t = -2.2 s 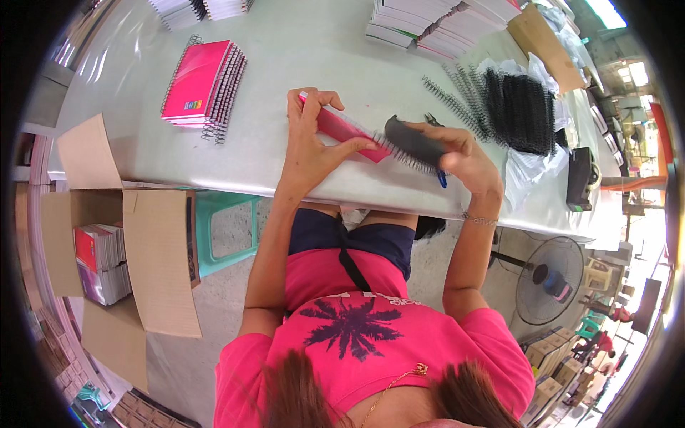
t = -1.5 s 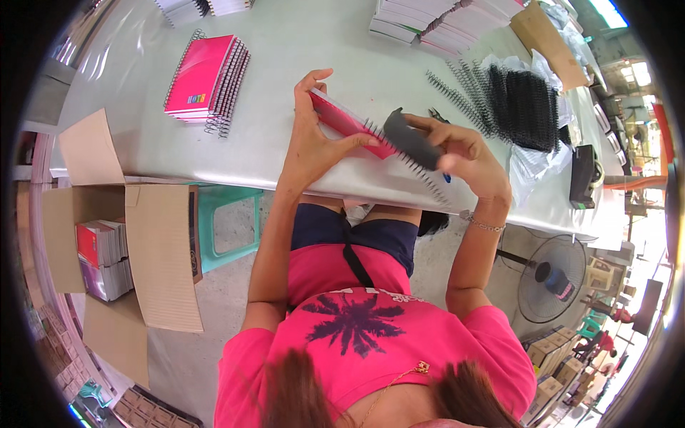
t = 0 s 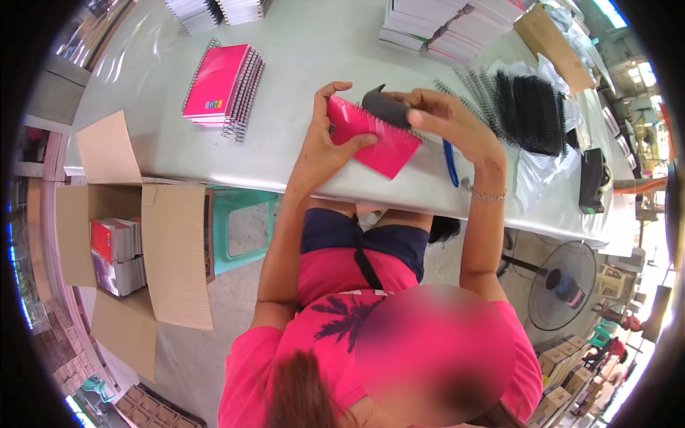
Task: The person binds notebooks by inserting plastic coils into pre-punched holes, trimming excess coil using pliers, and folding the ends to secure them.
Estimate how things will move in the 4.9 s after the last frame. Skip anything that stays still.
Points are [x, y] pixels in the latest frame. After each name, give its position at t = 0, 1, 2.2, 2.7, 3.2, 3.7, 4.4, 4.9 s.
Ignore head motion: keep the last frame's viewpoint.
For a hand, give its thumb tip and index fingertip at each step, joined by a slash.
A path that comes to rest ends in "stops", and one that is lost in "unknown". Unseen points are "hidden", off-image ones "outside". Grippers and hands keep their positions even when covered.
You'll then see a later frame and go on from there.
pink notebook: [375, 139] [378, 142] [375, 124] [379, 127] [379, 125] [375, 123] [361, 119] [193, 61]
black curved rubber pad: [385, 107] [377, 81] [399, 90] stops
blue-handled cutting pliers: [451, 156] [451, 156] [452, 142] [383, 170] [353, 161] [350, 161] [379, 162] [448, 141]
black spiral coil: [390, 122] [393, 128] [384, 112] [384, 112] [381, 112] [379, 108] [359, 99] [174, 45]
left hand: [376, 142]/[346, 85] [372, 134]/[351, 86] [347, 113]/[343, 103] [349, 125]/[344, 119] [335, 133]/[338, 122] [335, 132]/[338, 121] [333, 123]/[330, 117] [154, 74]/[153, 72]
right hand: [404, 111]/[404, 117] [384, 92]/[389, 89] [439, 155]/[458, 129] [377, 191]/[391, 150] [348, 181]/[354, 145] [345, 177]/[351, 145] [376, 166]/[371, 144] [442, 153]/[453, 132]

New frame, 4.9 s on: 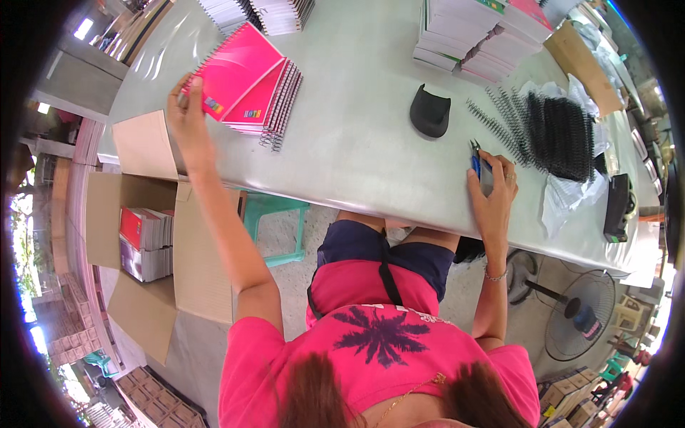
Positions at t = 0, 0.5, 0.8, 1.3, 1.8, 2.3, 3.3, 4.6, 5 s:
pink notebook: [233, 71] [232, 85] [256, 97] [256, 101] [259, 90] stops
pink notebook: [530, 11] [530, 11] [530, 11] [530, 11] [530, 11] [558, 11] [364, 166] [385, 159] [383, 159]
black spiral coil: [214, 51] [251, 72] [275, 90] [275, 94] hidden hidden hidden hidden hidden
left hand: [194, 78]/[193, 75] [247, 33]/[262, 40] [278, 50]/[290, 58] [286, 56]/[297, 67] [295, 40]/[316, 33] [409, 50]/[424, 35] [359, 166]/[367, 154] [420, 172]/[399, 154] [416, 170]/[398, 154]
right hand: [472, 175]/[484, 154] [473, 175]/[484, 154] [473, 174]/[484, 154] [473, 175]/[483, 155] [562, 24]/[556, 25] [556, 33]/[559, 32] [577, 140]/[579, 136] [460, 177]/[451, 156] [447, 180]/[445, 160]

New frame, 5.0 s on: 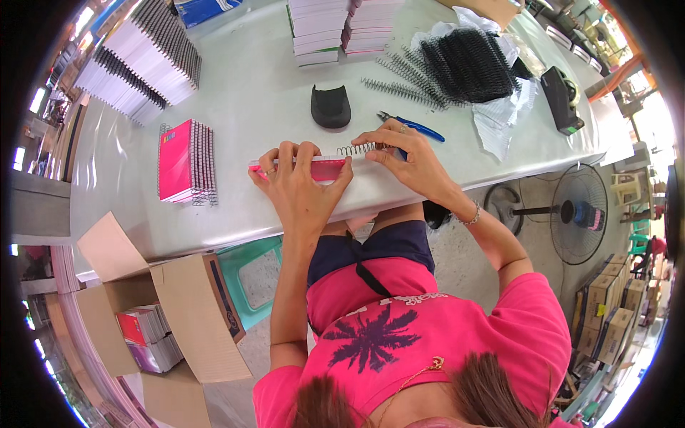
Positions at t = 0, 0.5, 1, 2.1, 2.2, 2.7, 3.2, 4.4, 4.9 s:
pink notebook: [305, 169] [306, 169] [305, 169] [285, 179] [284, 175] [258, 167] [263, 177] [253, 174] [250, 173]
black curved rubber pad: [331, 107] [331, 107] [331, 107] [321, 110] [321, 122] [342, 164] [340, 162] [319, 170] [309, 173]
black spiral coil: [372, 148] [376, 149] [367, 152] [356, 170] [351, 169] [381, 196] [349, 199] [363, 197] [355, 200]
left hand: [339, 164]/[315, 158] [342, 164]/[316, 156] [342, 162]/[313, 155] [296, 172]/[261, 152] [294, 172]/[257, 155] [287, 164]/[254, 149] [277, 173]/[255, 159] [279, 176]/[253, 161] [281, 174]/[254, 155]
right hand: [370, 159]/[359, 143] [371, 160]/[361, 145] [363, 155]/[361, 147] [324, 140]/[318, 115] [326, 144]/[315, 132] [359, 195]/[339, 171] [338, 184]/[331, 178] [334, 185]/[313, 178] [316, 203]/[309, 183]

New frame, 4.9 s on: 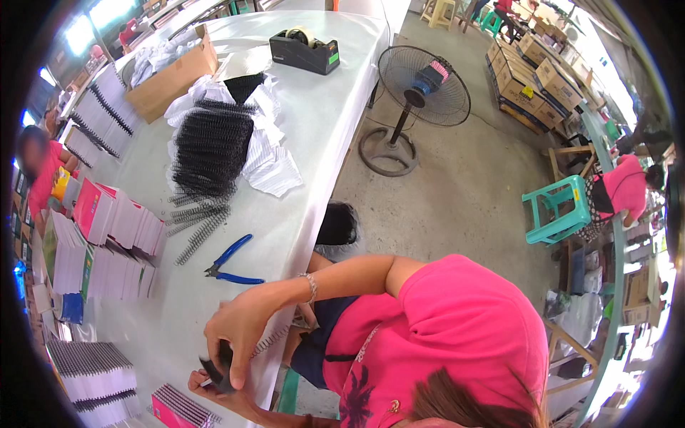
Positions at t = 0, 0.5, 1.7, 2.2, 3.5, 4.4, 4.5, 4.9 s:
pink notebook: [212, 382] [214, 382] [219, 374] [206, 368] [205, 361] [174, 426] stops
black curved rubber pad: [218, 371] [205, 354] [211, 362] [189, 328] stops
blue-handled cutting pliers: [225, 266] [225, 266] [225, 266] [223, 269] [239, 383] [219, 273] stops
black spiral coil: [257, 349] [246, 356] [239, 356] [208, 338] [203, 337] [170, 424] hidden hidden
left hand: [222, 365]/[199, 372] [228, 366]/[196, 370] [234, 357]/[195, 356] [206, 368]/[197, 369] [223, 376]/[208, 368] outside outside outside
right hand: [238, 386]/[229, 368] [232, 381]/[218, 356] [226, 365]/[217, 353] [236, 274]/[219, 252] [234, 376]/[232, 376] [176, 217]/[162, 200] [163, 203]/[150, 185] [101, 151]/[117, 135]

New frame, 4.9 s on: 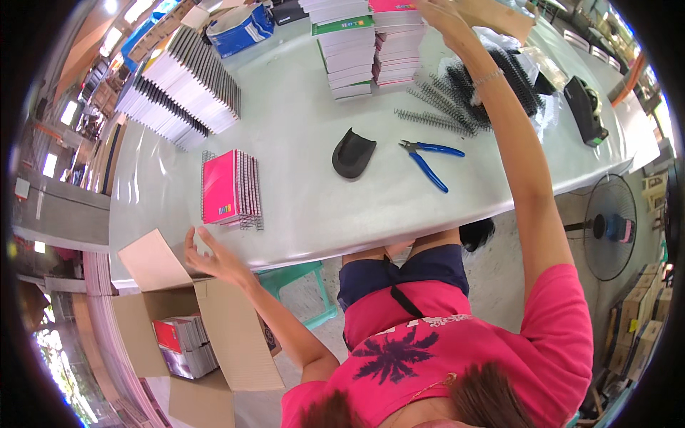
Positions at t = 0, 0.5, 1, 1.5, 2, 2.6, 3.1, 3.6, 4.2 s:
pink notebook: [393, 5] [412, 14] [356, 168] [355, 208] [347, 216] [349, 211] [345, 211] [348, 207] [340, 205]
black spiral coil: hidden hidden hidden hidden hidden hidden hidden [525, 52] [403, 161]
left hand: [199, 230]/[193, 229] [265, 171]/[247, 160] [333, 169]/[331, 165] [325, 224]/[340, 198] [380, 215]/[351, 206] [381, 208]/[357, 202] [374, 207]/[352, 202] [375, 203]/[355, 199] [373, 198]/[349, 189]
right hand: outside [423, 22]/[421, 23] [494, 203]/[496, 188] [495, 132]/[470, 119] [511, 75]/[508, 68] [513, 74]/[512, 68] [505, 72]/[505, 69] [522, 49]/[521, 45] [393, 165]/[381, 154]

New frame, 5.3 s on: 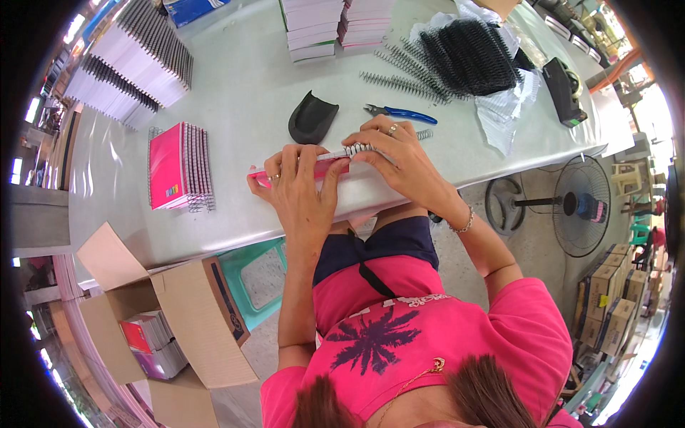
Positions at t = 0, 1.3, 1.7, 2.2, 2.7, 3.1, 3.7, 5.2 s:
black curved rubber pad: [312, 119] [312, 119] [312, 119] [358, 155] [339, 170] [337, 153] [340, 158] [318, 149]
black spiral coil: [385, 144] [390, 135] [372, 155] [377, 171] [362, 197] [372, 187] [365, 188] [333, 173]
left hand: [341, 163]/[321, 156] [320, 157]/[268, 142] [324, 171]/[276, 162] [325, 177]/[272, 158] [313, 182]/[269, 159] [321, 184]/[274, 157] [325, 181]/[276, 142] [325, 180]/[272, 132]
right hand: [361, 159]/[349, 148] [351, 147]/[351, 139] [341, 146]/[341, 140] [385, 151]/[347, 154] [356, 191]/[340, 167] [344, 166]/[337, 155] [352, 164]/[347, 153] [328, 161]/[324, 143]

